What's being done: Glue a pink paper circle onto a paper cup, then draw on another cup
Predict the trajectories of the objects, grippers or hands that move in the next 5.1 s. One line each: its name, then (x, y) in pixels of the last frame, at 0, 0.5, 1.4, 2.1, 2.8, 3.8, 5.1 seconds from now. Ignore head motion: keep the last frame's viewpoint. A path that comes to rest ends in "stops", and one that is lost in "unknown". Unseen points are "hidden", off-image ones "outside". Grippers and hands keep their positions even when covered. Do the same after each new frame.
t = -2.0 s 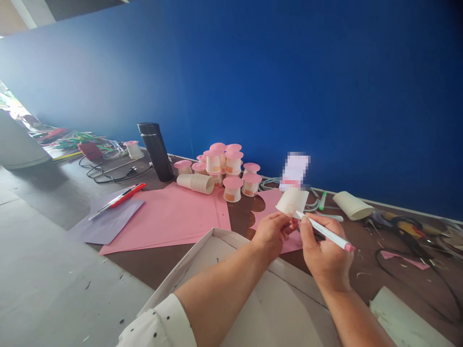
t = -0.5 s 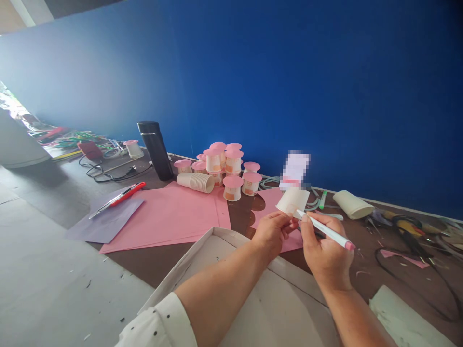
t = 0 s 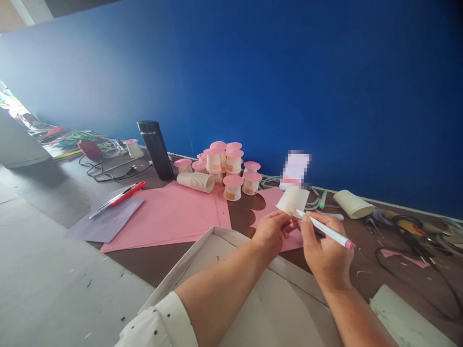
white marker with pink end: (325, 228) (327, 229) (334, 231) (326, 230) stops

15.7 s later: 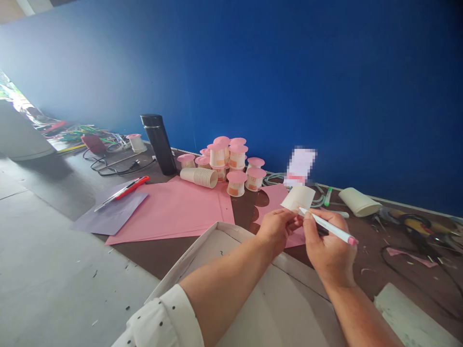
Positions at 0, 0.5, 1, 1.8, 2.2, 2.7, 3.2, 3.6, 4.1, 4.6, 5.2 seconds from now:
white marker with pink end: (328, 226) (336, 227) stops

